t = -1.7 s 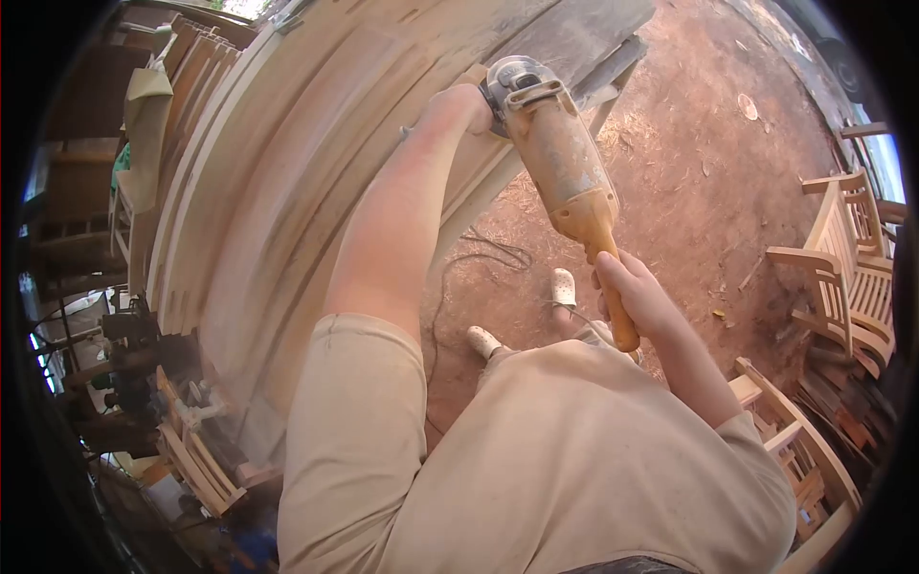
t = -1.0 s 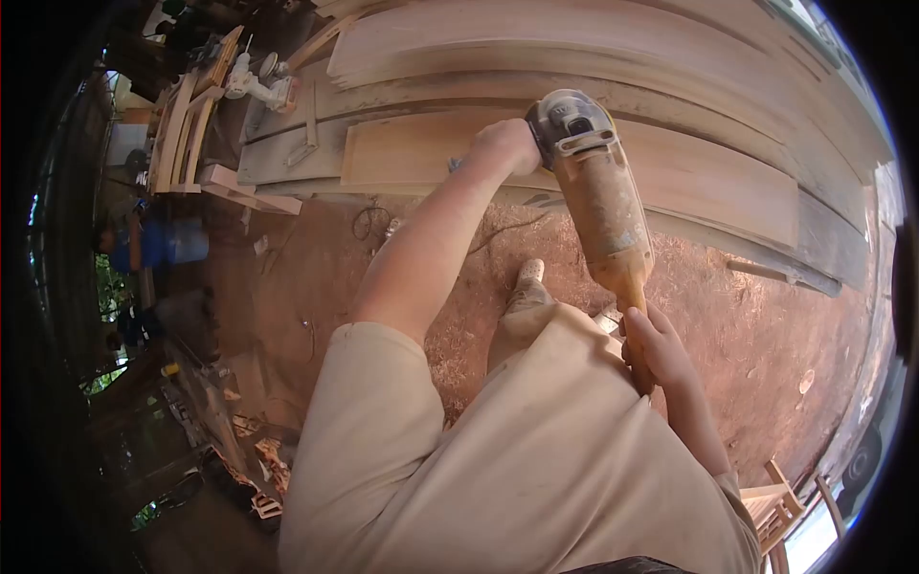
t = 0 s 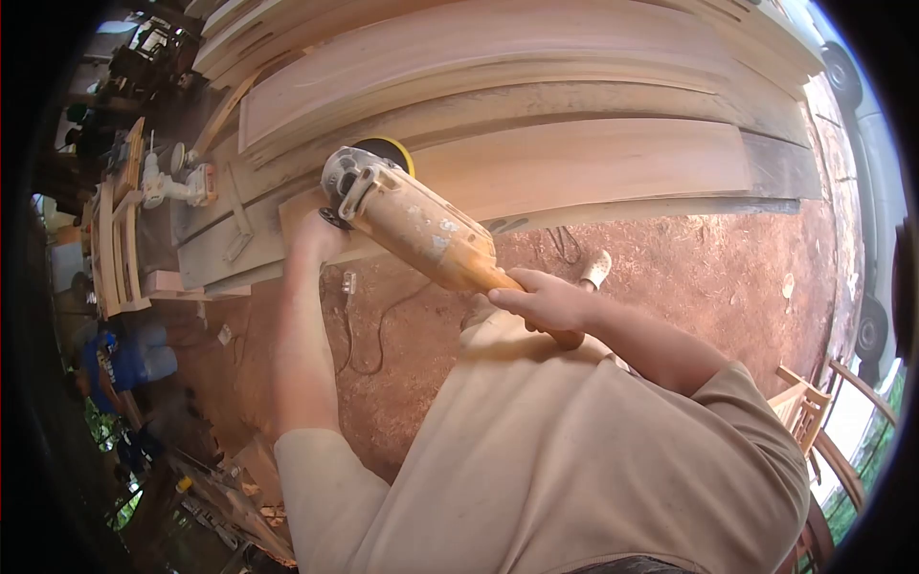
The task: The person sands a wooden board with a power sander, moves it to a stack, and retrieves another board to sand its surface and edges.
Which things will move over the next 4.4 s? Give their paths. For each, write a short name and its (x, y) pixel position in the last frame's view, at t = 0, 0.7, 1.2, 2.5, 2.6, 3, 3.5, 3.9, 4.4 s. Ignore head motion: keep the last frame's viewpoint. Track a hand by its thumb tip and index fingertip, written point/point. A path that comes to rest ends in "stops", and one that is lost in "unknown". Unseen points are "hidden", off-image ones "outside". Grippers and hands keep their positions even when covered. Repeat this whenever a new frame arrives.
yellow power disc sander: (414, 227) (741, 215) (762, 223) (767, 200) (770, 200) (769, 170) (781, 167) stops
long wooden board: (517, 165) (517, 165) (517, 165) (517, 165) (517, 165) (517, 165) (539, 164) (534, 180) (515, 167)
left hand: (344, 229)/(343, 221) (665, 160)/(657, 152) (710, 171)/(700, 163) (810, 180)/(805, 181) (833, 174)/(831, 177) (834, 263)/(821, 268) (606, 129)/(574, 128) (588, 226)/(558, 203) (476, 166)/(480, 163)
right hand: (492, 291)/(499, 289) (739, 304)/(722, 302) (759, 301)/(743, 306) (715, 261)/(726, 255) (716, 247)/(728, 245) (734, 257)/(736, 249) (759, 251)/(755, 240) (752, 226)/(757, 224) (753, 171)/(750, 172)

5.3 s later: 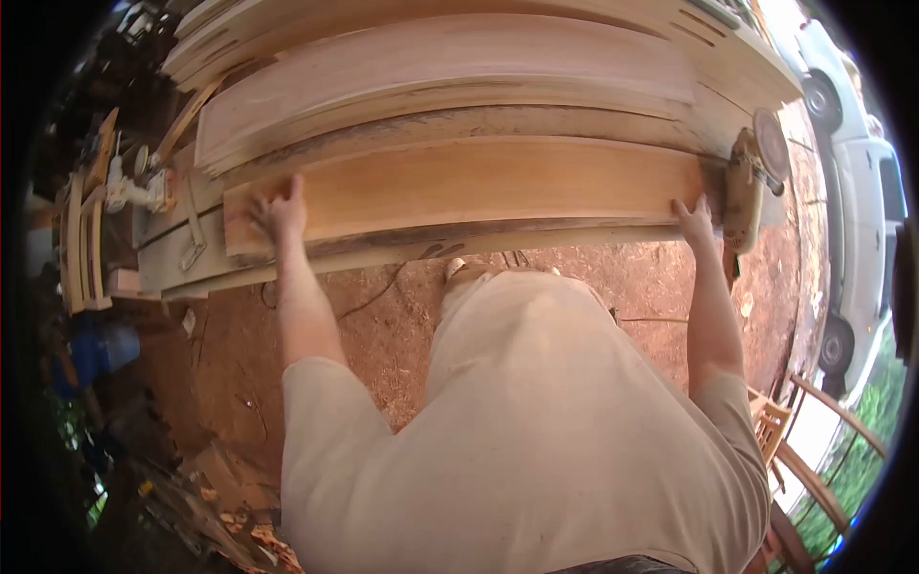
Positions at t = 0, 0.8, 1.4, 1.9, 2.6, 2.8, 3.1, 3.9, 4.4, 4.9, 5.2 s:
yellow power disc sander: (744, 194) (744, 194) (744, 194) (735, 198) (722, 217) (713, 206) (714, 251) (576, 228) (422, 216) (617, 220) (689, 225)
long wooden board: (481, 179) (476, 187) (477, 176) (436, 172) stops
left hand: (298, 173)/(276, 192) (255, 203)/(252, 227) (465, 165)/(430, 169) (671, 146)/(646, 130) (810, 205)/(787, 204) (790, 262)/(769, 248) (713, 272)/(698, 261) (491, 229)/(481, 216) (344, 213)/(332, 216) (551, 185)/(529, 183) (648, 175)/(629, 168)
right hand: (674, 196)/(704, 191) (674, 184)/(697, 181) (670, 194)/(686, 177) (713, 277)/(710, 263) (710, 278)/(720, 263) (700, 294)/(703, 280) (711, 334)/(706, 313) (632, 316)/(632, 302) (512, 270)/(507, 275) (669, 297)/(655, 302) (714, 306)/(699, 310)

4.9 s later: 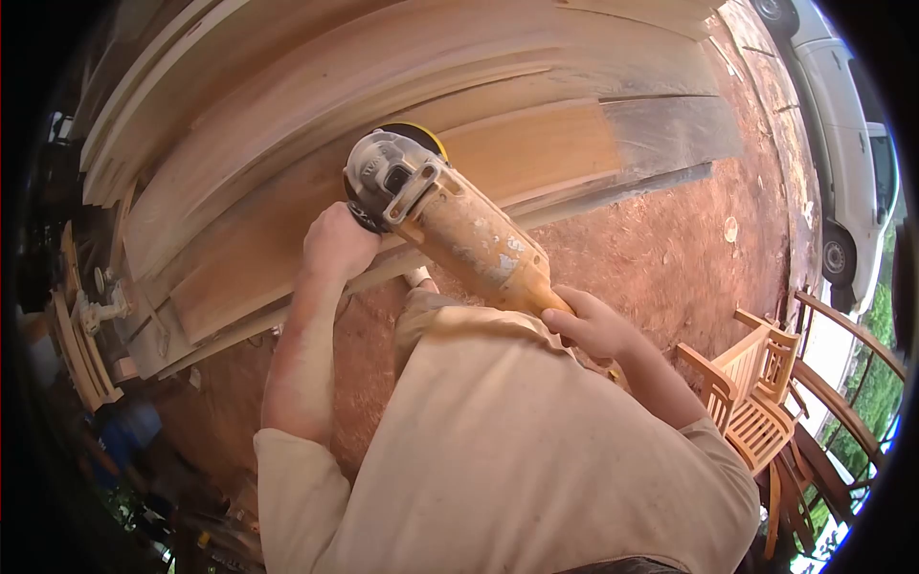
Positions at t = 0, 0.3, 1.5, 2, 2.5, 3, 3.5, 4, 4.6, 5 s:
yellow power disc sander: (462, 234) (581, 201) (297, 290) (212, 327) (214, 319) (228, 309) (201, 329) (222, 306) (328, 279) (503, 239)
left hand: (377, 222)/(362, 223) (499, 161)/(477, 159) (254, 295)/(253, 293) (199, 338)/(199, 340) (202, 335)/(203, 336) (208, 324)/(209, 324) (196, 340)/(195, 339) (206, 321)/(208, 316) (282, 269)/(275, 273) (419, 194)/(402, 194)
right hand: (542, 311)/(538, 311) (626, 297)/(611, 300) (395, 326)/(401, 319) (263, 341)/(279, 336) (267, 330)/(287, 327) (295, 328)/(312, 326) (230, 352)/(251, 347) (275, 337)/(294, 335) (419, 342)/(421, 333) (552, 330)/(542, 329)

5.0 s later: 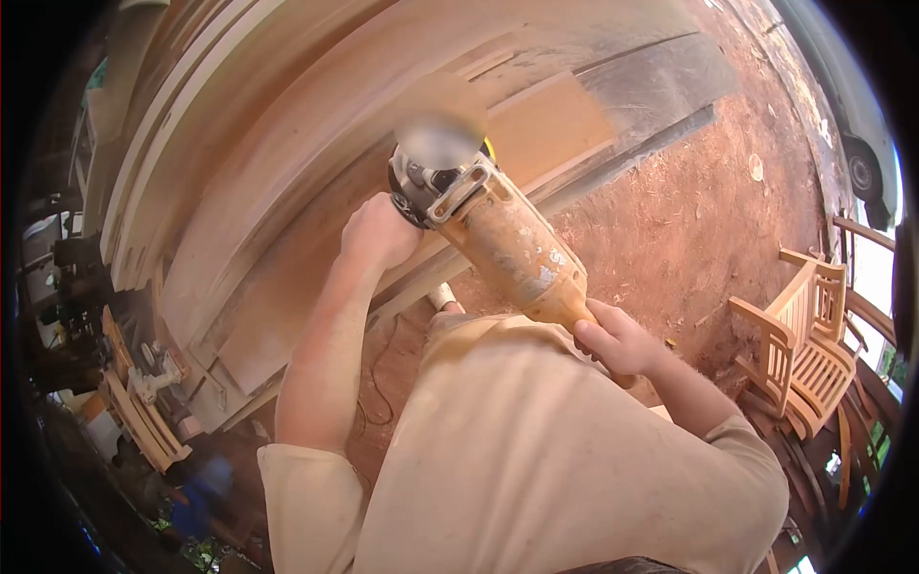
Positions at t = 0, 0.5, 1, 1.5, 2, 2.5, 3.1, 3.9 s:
yellow power disc sander: (505, 244) (642, 174) (587, 218) (347, 334) (261, 374) (265, 362) (395, 300) (629, 179)
left hand: (417, 218)/(404, 220) (567, 106)/(553, 100) (494, 181)/(473, 174) (279, 363)/(287, 359) (238, 409)/(246, 409) (238, 397)/(249, 402) (303, 307)/(303, 323) (516, 118)/(477, 136)
right hand: (575, 324)/(569, 323) (674, 260)/(652, 274) (639, 287)/(620, 283) (424, 356)/(424, 333) (288, 388)/(297, 365) (284, 389)/(300, 356) (466, 351)/(470, 316) (672, 248)/(653, 257)

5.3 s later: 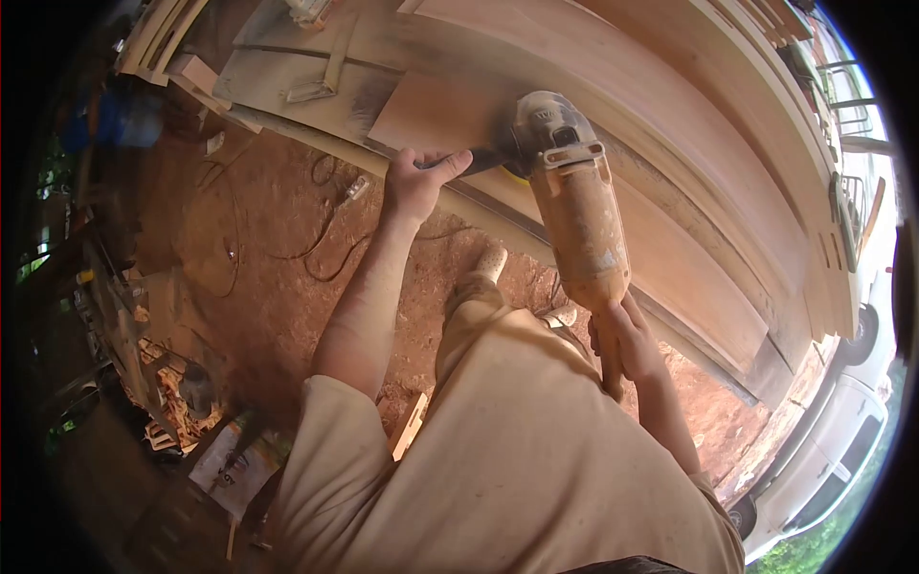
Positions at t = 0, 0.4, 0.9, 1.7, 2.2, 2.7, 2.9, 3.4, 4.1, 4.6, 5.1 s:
yellow power disc sander: (579, 222) (500, 167) (483, 200) (678, 341) (726, 405) (723, 417) (706, 399) (621, 324) (448, 200) (530, 258) (620, 340)
left hand: (470, 151)/(448, 153) (377, 128)/(377, 137) (360, 176)/(356, 197) (637, 258)/(605, 250) (740, 336)/(717, 315) (745, 351)/(732, 319) (716, 325)/(702, 296) (541, 239)/(510, 228) (339, 156)/(337, 168) (412, 194)/(403, 204) (561, 267)/(536, 255)
right hand: (611, 296)/(597, 283) (545, 232)/(536, 227) (536, 270)/(540, 246) (671, 405)/(666, 378) (704, 448)/(695, 433) (695, 455)/(684, 444) (682, 448)/(671, 433) (623, 389)/(615, 362) (491, 265)/(492, 253) (559, 334)/(555, 312) (618, 413)/(616, 384)

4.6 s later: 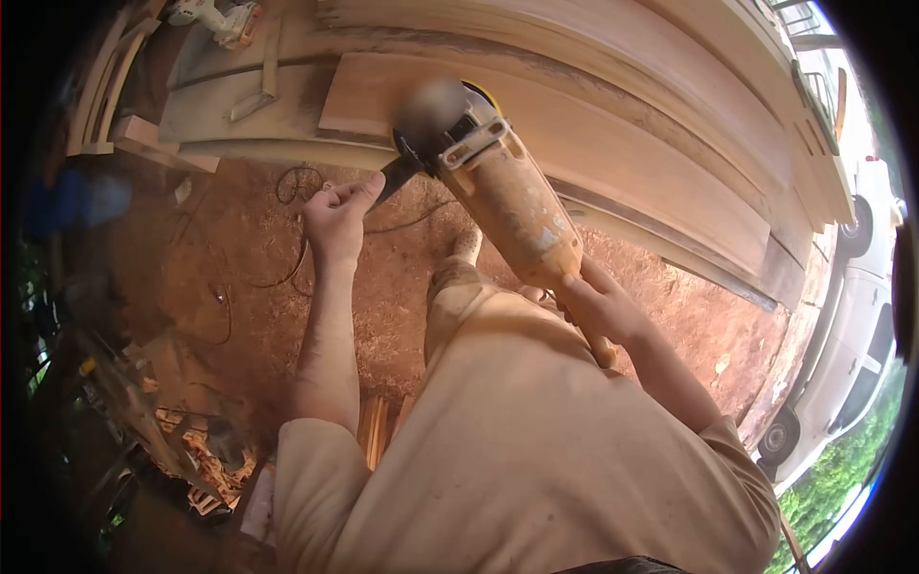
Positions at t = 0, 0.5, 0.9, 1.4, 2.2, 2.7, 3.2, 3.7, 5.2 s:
yellow power disc sander: (510, 204) (626, 268) (685, 299) (745, 330) (659, 292) (549, 230) (429, 173) (422, 184) (697, 301)
left hand: (372, 172)/(366, 186) (544, 205)/(515, 201) (665, 218)/(637, 201) (758, 260)/(739, 237) (620, 227)/(613, 214) (463, 180)/(454, 173) (346, 149)/(341, 147) (340, 156)/(332, 157) (684, 237)/(679, 231)
right hand: (562, 274)/(551, 254) (644, 345)/(633, 316) (680, 370)/(667, 345) (725, 376)/(710, 366) (664, 362)/(654, 336) (592, 306)/(585, 276) (482, 237)/(485, 213) (476, 238)/(489, 214) (696, 368)/(684, 346)

